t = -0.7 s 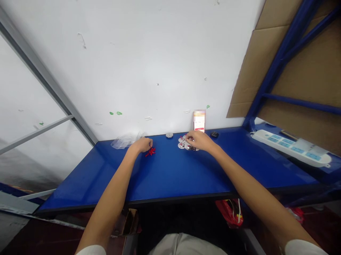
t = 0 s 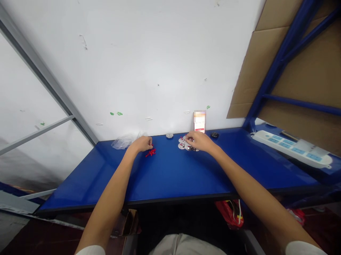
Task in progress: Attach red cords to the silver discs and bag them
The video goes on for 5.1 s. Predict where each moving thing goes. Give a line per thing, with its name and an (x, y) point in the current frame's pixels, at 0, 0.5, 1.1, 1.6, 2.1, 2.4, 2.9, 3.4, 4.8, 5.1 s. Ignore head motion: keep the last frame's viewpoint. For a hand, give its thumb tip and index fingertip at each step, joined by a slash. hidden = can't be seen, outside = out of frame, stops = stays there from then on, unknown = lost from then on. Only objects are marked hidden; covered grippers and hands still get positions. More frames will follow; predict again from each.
short red cord: hidden hidden hidden (156, 146) (155, 143) (155, 144) (158, 144) (159, 148) (158, 137) (159, 136)
left hand: (150, 148)/(150, 147) (154, 145)/(154, 145) (155, 142)/(153, 142) (152, 147)/(153, 148) (153, 144)/(153, 144) (154, 144)/(155, 145) (156, 145)/(158, 145) (157, 148)/(158, 149) (158, 139)/(159, 139) (159, 138)/(160, 137)
right hand: (186, 140)/(187, 142) (188, 138)/(188, 140) (188, 139)/(188, 140) (187, 139)/(188, 141) (186, 140)/(187, 142) (187, 140)/(188, 143) (183, 142)/(184, 146) (183, 143)/(184, 146) (173, 138)/(172, 138) (173, 134)/(172, 135)

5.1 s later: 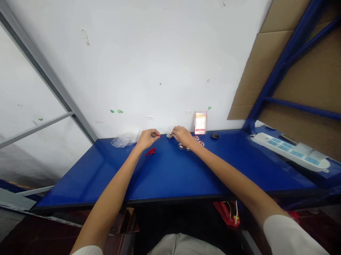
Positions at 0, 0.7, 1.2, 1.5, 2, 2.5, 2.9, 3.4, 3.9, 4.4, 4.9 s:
silver disc: (170, 135) (178, 136) (175, 138) (175, 140) (174, 138) (174, 137) (174, 136) (174, 137) (173, 137) (179, 139) (190, 138)
short red cord: (159, 135) (165, 139) (171, 139) (172, 139) (173, 139) (173, 140) (174, 138) (175, 138) (174, 137) (181, 137) (190, 136)
left hand: (159, 137)/(160, 136) (167, 142)/(166, 143) (172, 140)/(173, 140) (173, 141)/(173, 139) (173, 140)/(174, 139) (175, 139)/(173, 139) (175, 138)/(173, 137) (176, 139)/(175, 139) (175, 138)/(172, 137) (172, 141)/(170, 138) (159, 138)/(160, 138)
right hand: (173, 134)/(173, 135) (183, 137)/(180, 136) (180, 140)/(176, 139) (178, 141)/(174, 139) (178, 141)/(173, 140) (175, 140)/(175, 136) (176, 139)/(174, 136) (176, 139)/(175, 137) (175, 139)/(174, 136) (182, 136)/(181, 136) (191, 137)/(189, 137)

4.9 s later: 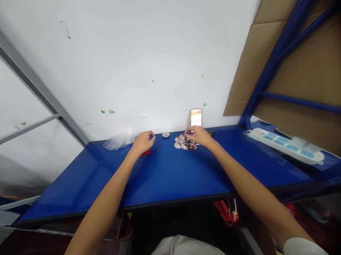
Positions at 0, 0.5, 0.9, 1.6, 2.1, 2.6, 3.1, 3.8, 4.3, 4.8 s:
short red cord: hidden hidden hidden hidden (150, 149) (151, 138) (164, 135) (167, 137) stops
left hand: (154, 138)/(155, 138) (148, 151)/(148, 149) (147, 150)/(150, 150) (147, 141)/(150, 142) (150, 149)/(150, 149) (150, 139)/(153, 139) (163, 136)/(166, 135) (168, 139)/(168, 138) stops
right hand: (186, 135)/(185, 136) (186, 135)/(184, 135) (180, 137)/(179, 140) (179, 139)/(178, 141) (171, 139)/(168, 138) (167, 136)/(167, 137) (173, 140)/(168, 139) (172, 139)/(169, 136) stops

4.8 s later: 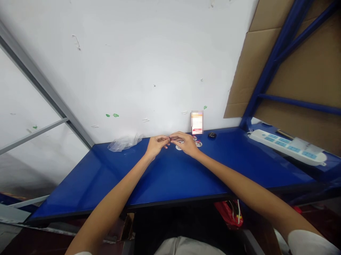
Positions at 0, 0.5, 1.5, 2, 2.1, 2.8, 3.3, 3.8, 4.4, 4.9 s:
silver disc: (169, 139) (170, 138) (189, 140) (187, 140) (186, 140) hidden hidden hidden hidden hidden
short red cord: (169, 140) (171, 140) (188, 137) (186, 138) (186, 137) hidden hidden hidden hidden hidden
short red cord: hidden hidden hidden hidden (151, 152) (149, 144) (153, 136) (170, 140) stops
left hand: (172, 140)/(170, 140) (171, 141)/(171, 139) (152, 144)/(151, 146) (149, 153)/(151, 152) (149, 154)/(151, 153) (148, 146)/(150, 145) (152, 136)/(154, 136) (171, 141)/(172, 140) stops
right hand: (171, 142)/(169, 138) (173, 139)/(171, 138) (190, 136)/(188, 137) (188, 138)/(188, 138) (187, 137)/(186, 137) (171, 140)/(169, 140) (171, 133)/(170, 133) (175, 141)/(171, 140) (172, 142)/(168, 139) (172, 143)/(168, 134)

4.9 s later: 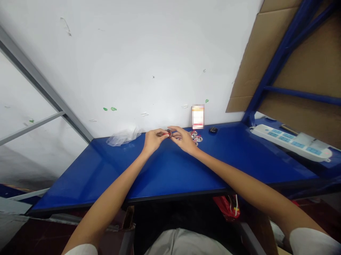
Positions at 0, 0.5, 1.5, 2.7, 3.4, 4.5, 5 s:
silver disc: (169, 132) (168, 133) (168, 134) (168, 134) (168, 135) (182, 133) (184, 134)
short red cord: (168, 135) (169, 135) (170, 135) (170, 136) (170, 137) (183, 131) (185, 132)
left hand: (169, 135)/(169, 134) (170, 135)/(170, 135) (171, 136)/(170, 137) (172, 135)/(169, 139) (172, 136)/(169, 139) (164, 134)/(166, 133) (158, 132)/(159, 132)
right hand: (171, 137)/(167, 128) (171, 136)/(168, 133) (172, 137)/(169, 133) (172, 138)/(169, 134) (171, 138)/(169, 136) (184, 130)/(183, 131) (187, 132)/(185, 132)

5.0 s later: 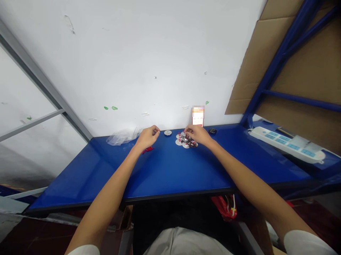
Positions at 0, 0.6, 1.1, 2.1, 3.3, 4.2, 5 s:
left hand: (159, 133)/(160, 132) (153, 147)/(150, 146) (156, 142)/(153, 143) stops
right hand: (187, 133)/(185, 133) (199, 113)/(199, 112) (203, 106)/(205, 106) (202, 113)/(204, 107) (201, 108)/(204, 107) (200, 111)/(204, 107) (200, 113)/(203, 107)

